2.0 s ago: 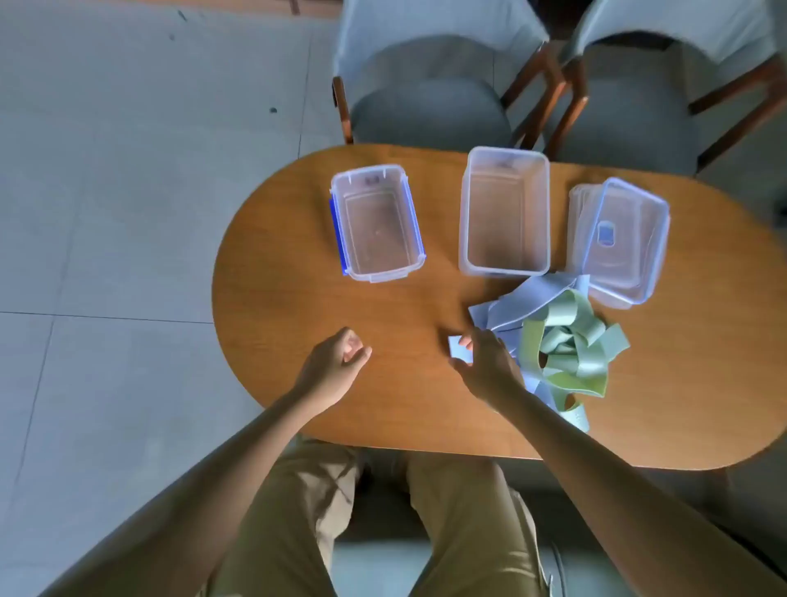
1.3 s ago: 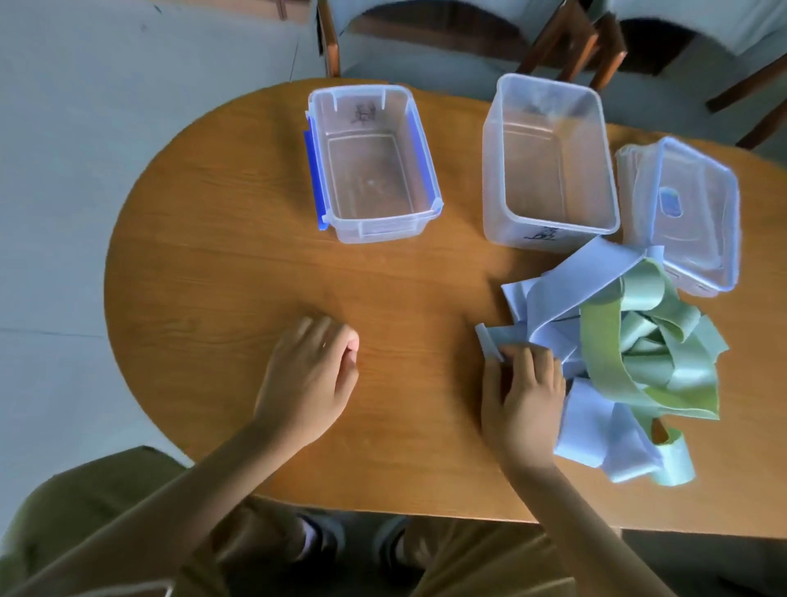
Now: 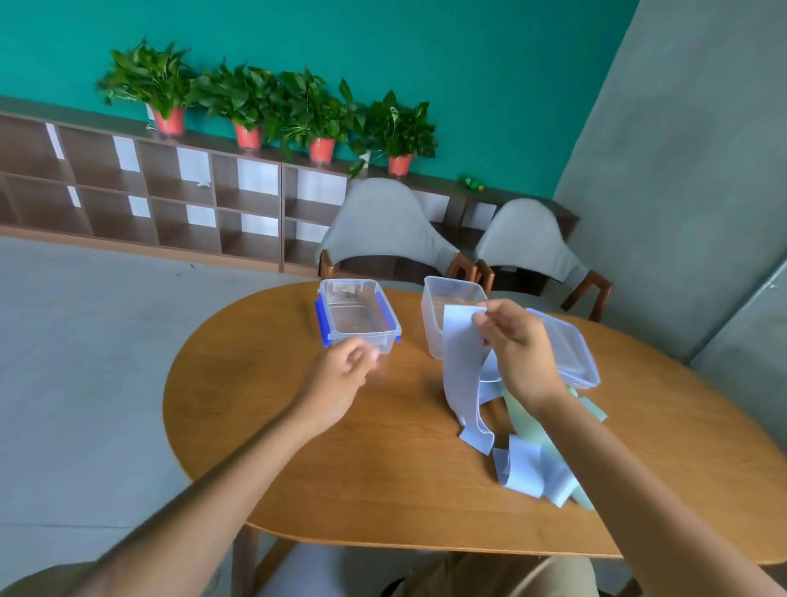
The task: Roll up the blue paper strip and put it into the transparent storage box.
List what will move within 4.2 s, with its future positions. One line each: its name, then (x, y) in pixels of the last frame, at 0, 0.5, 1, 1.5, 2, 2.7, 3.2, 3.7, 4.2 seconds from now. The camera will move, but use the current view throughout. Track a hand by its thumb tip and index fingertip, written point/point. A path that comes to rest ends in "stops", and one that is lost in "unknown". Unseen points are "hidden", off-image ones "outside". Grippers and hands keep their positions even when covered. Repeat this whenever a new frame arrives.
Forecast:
blue paper strip: (462, 373) (419, 364) (343, 349) (285, 363) (276, 383) (267, 388) (265, 393) (265, 395) (272, 403)
left hand: (375, 353)/(381, 360) (414, 290)/(416, 295) (316, 231)/(319, 239) (265, 274)/(267, 284) (265, 309)/(269, 304) (265, 434)/(266, 431) (282, 459)/(266, 458) (281, 459)/(267, 460) (277, 458)/(265, 468)
right hand: (480, 313)/(470, 319) (435, 315)/(429, 310) (338, 373)/(334, 358) (292, 407)/(300, 396) (283, 416)/(296, 380) (306, 402)/(306, 420) (296, 424)/(296, 424) (293, 455)/(294, 452) (295, 463)/(298, 462)

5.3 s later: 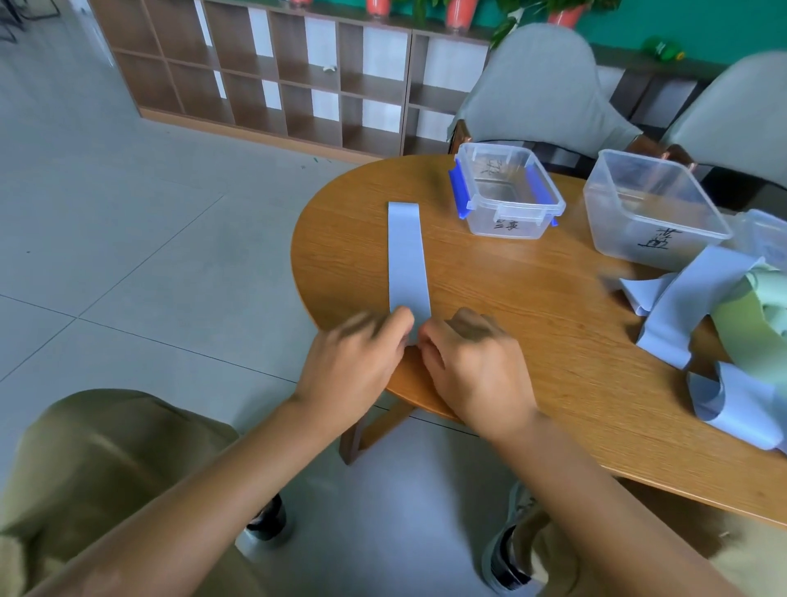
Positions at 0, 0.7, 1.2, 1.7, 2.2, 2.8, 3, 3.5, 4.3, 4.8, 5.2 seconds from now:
blue paper strip: (408, 268) (410, 272) (408, 269) (407, 259) (407, 238) (404, 236) (401, 234) (401, 240) (414, 274) (411, 280) (413, 282)
left hand: (396, 331)/(391, 337) (406, 341)/(401, 343) (402, 327)/(393, 332) (394, 298)/(383, 287) (382, 251)/(389, 239) (384, 222)/(388, 213) (378, 213)/(390, 211) (399, 279)/(406, 260) (390, 321)/(409, 310) (398, 324)/(398, 297) (398, 333)/(403, 319)
right hand: (440, 338)/(441, 349) (423, 344)/(422, 342) (424, 327)/(430, 326) (426, 297)/(430, 271) (431, 262)/(422, 244) (427, 221)/(426, 207) (425, 218)/(425, 199) (433, 237)/(423, 207) (461, 319)/(450, 304) (449, 336)/(445, 317) (447, 349)/(432, 322)

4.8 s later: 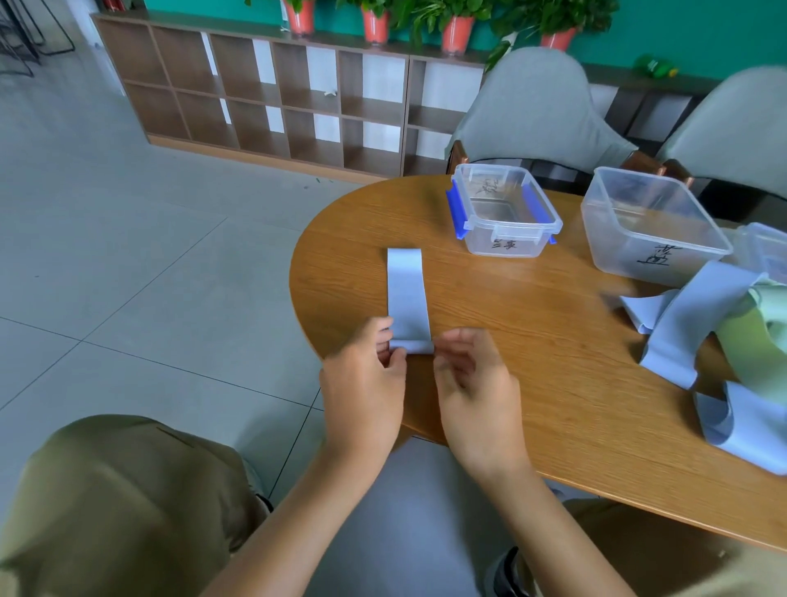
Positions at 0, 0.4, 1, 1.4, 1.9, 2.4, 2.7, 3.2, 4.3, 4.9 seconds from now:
blue paper strip: (408, 303) (410, 305) (409, 292) (408, 278) (407, 270) (413, 261) (417, 257) (405, 268) (408, 328) (409, 327)
left hand: (396, 348)/(395, 320) (396, 357)/(401, 342) (396, 334)/(391, 316) (399, 306)/(390, 281) (398, 275)/(370, 241) (406, 248)/(368, 225) (409, 232)/(377, 219) (404, 293)/(405, 272) (387, 354)/(402, 333) (398, 355)/(400, 326)
right hand: (447, 359)/(442, 340) (446, 372)/(430, 345) (423, 342)/(423, 324) (418, 311)/(419, 298) (405, 279)/(438, 240) (420, 270)/(442, 234) (419, 259)/(435, 234) (423, 271)/(435, 233) (450, 380)/(433, 338) (448, 376)/(431, 342)

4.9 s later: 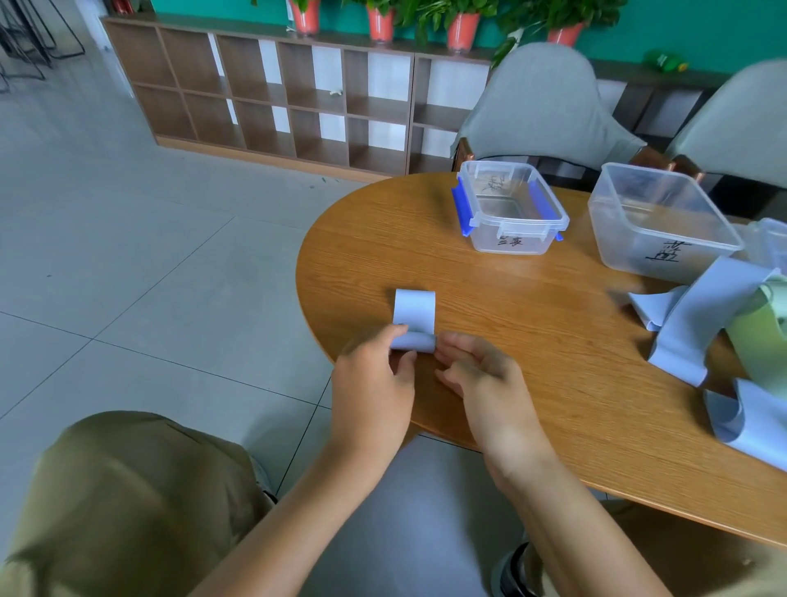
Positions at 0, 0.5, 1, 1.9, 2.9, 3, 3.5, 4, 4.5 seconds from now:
blue paper strip: (414, 324) (414, 316) (414, 311) (416, 298) (414, 286) (416, 284) (423, 282) (423, 281) (487, 269)
left hand: (404, 352)/(406, 322) (401, 352)/(406, 315) (396, 357)/(407, 312) (399, 308)/(406, 266) (404, 285)/(404, 277) (405, 282)/(403, 272) (412, 287)/(411, 283) (412, 286)/(409, 280) (420, 296)/(422, 266)
right hand: (453, 372)/(437, 339) (450, 381)/(430, 326) (446, 356)/(429, 307) (424, 313)/(424, 278) (420, 290)/(421, 281) (422, 291)/(424, 279) (434, 284)/(436, 283) (438, 286)/(436, 277) (506, 272)/(502, 263)

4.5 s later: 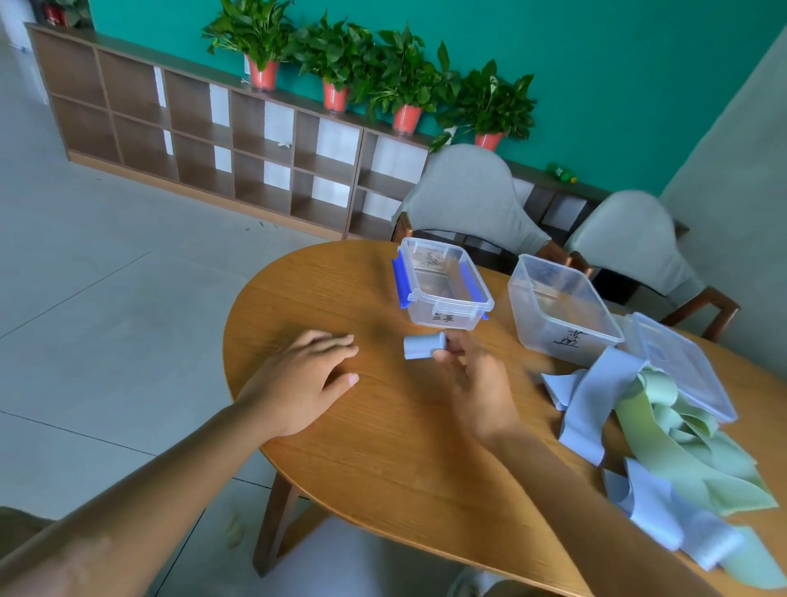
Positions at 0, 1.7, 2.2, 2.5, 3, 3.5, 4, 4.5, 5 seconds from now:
blue paper strip: (423, 346) hidden hidden hidden hidden hidden hidden hidden (535, 331)
blue paper strip: (595, 398) (595, 398) (595, 398) (595, 398) (595, 398) (595, 398) (595, 398) (605, 384) (575, 357)
left hand: (357, 370)/(361, 338) (357, 367)/(362, 338) (358, 367)/(361, 339) (357, 368)/(361, 340) (357, 367)/(361, 340) (357, 367)/(362, 340) (357, 368)/(361, 340) (357, 369)/(361, 341) (363, 381)/(369, 375)

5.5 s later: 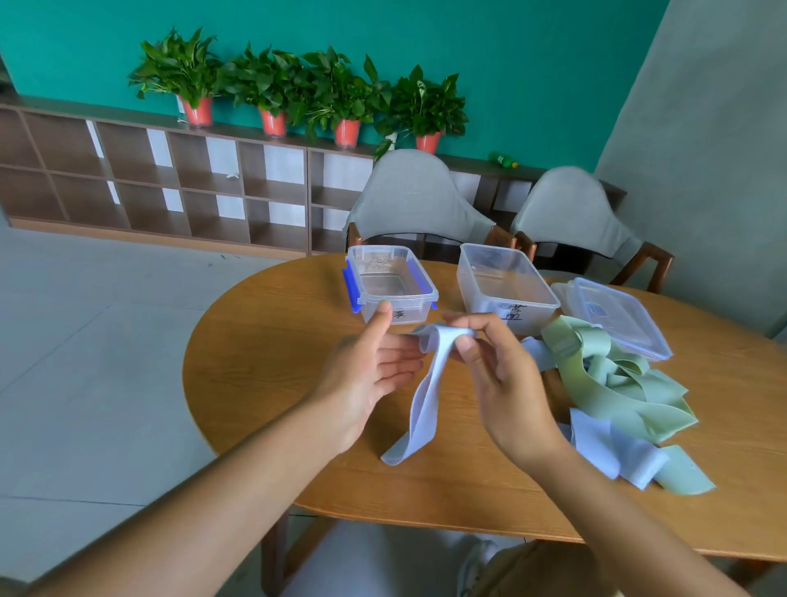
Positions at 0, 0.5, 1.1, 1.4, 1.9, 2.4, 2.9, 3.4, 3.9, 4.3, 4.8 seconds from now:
blue paper strip: (429, 382) (398, 379) (345, 348) (333, 337) (318, 362) (318, 362) (319, 363) (318, 362) (318, 373) stops
left hand: (391, 306)/(423, 342) (371, 309)/(373, 305) (313, 255)/(308, 256) (303, 259)/(297, 259) (293, 291)/(292, 289) (296, 420)/(301, 414) (301, 436)/(303, 435) (305, 423)/(295, 441) (292, 446)/(299, 457) (307, 439)/(297, 454) (306, 435)/(297, 446)
right hand: (462, 335)/(450, 332) (413, 364)/(420, 320) (375, 396)/(382, 349) (361, 376)/(364, 341) (339, 391)/(333, 382) (350, 405)/(341, 396) (352, 436)/(330, 430) (337, 436)/(331, 435) (334, 445)/(334, 447) (335, 448)/(337, 449) (333, 436)/(339, 443)

